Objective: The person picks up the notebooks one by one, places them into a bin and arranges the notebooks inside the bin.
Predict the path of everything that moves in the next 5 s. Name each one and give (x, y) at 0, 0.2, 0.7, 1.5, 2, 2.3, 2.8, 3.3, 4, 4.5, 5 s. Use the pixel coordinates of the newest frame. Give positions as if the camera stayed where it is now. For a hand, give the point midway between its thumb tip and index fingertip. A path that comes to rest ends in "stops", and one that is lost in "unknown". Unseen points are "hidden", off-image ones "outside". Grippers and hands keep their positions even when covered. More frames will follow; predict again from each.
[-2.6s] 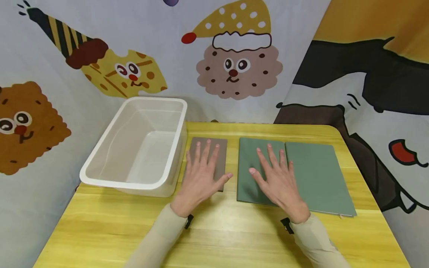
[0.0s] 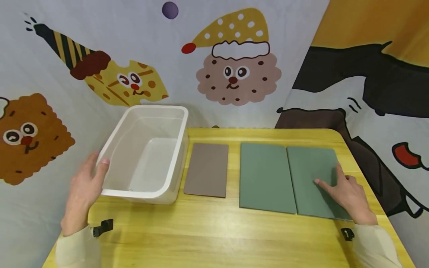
green notebook with ribbon bookmark: (320, 182) (319, 181) (320, 182) (323, 182) (328, 180) (333, 176) (323, 164) (286, 163) (225, 158) (196, 153) (173, 150)
left hand: (99, 156) (102, 156) (101, 157) (103, 156) (103, 157) (103, 156) (107, 158) (108, 158) (108, 160) (108, 160) (104, 159)
right hand: (333, 172) (333, 174) (331, 171) (338, 168) (348, 163) (356, 160) (353, 155) (317, 153) (257, 145) (226, 137) (202, 132)

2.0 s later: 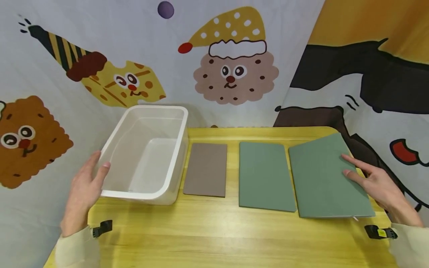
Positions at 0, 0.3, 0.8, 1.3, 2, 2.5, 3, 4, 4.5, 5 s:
green notebook with ribbon bookmark: (326, 178) (332, 174) (321, 162) (285, 162) (223, 157) (194, 152) (171, 149) (148, 154) (151, 154) (145, 154)
right hand: (346, 160) (354, 157) (351, 152) (315, 151) (255, 143) (224, 136) (199, 132) (163, 139) (161, 137) (154, 138)

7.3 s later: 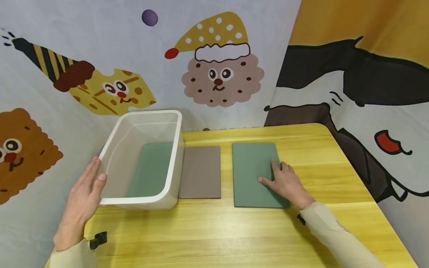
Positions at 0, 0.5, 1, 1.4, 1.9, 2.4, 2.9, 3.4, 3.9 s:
plain green notebook: (259, 174) (256, 171) (255, 170) (256, 168) (257, 170) (255, 168) (249, 165) (236, 158) (218, 153)
right hand: (269, 169) (265, 164) (263, 162) (262, 161) (268, 158) (268, 153) (266, 149) (259, 144) (245, 137)

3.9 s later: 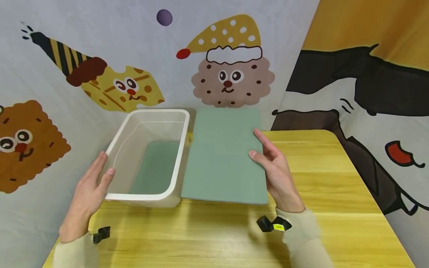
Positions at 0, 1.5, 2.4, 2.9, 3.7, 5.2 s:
plain green notebook: (226, 155) (160, 147) (145, 152) (143, 153) (156, 166) (156, 166)
right hand: (253, 140) (183, 132) (159, 136) (155, 137) (157, 137) (221, 171)

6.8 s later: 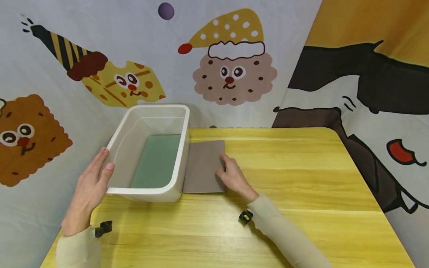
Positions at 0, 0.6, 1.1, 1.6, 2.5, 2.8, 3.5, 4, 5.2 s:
small gray-brown notebook: (204, 167) (203, 165) (205, 165) (206, 162) (218, 151) (219, 148) (211, 138) (184, 138) (142, 150)
right hand: (220, 160) (214, 160) (212, 163) (215, 160) (231, 149) (234, 147) (234, 140) (206, 137) (155, 143)

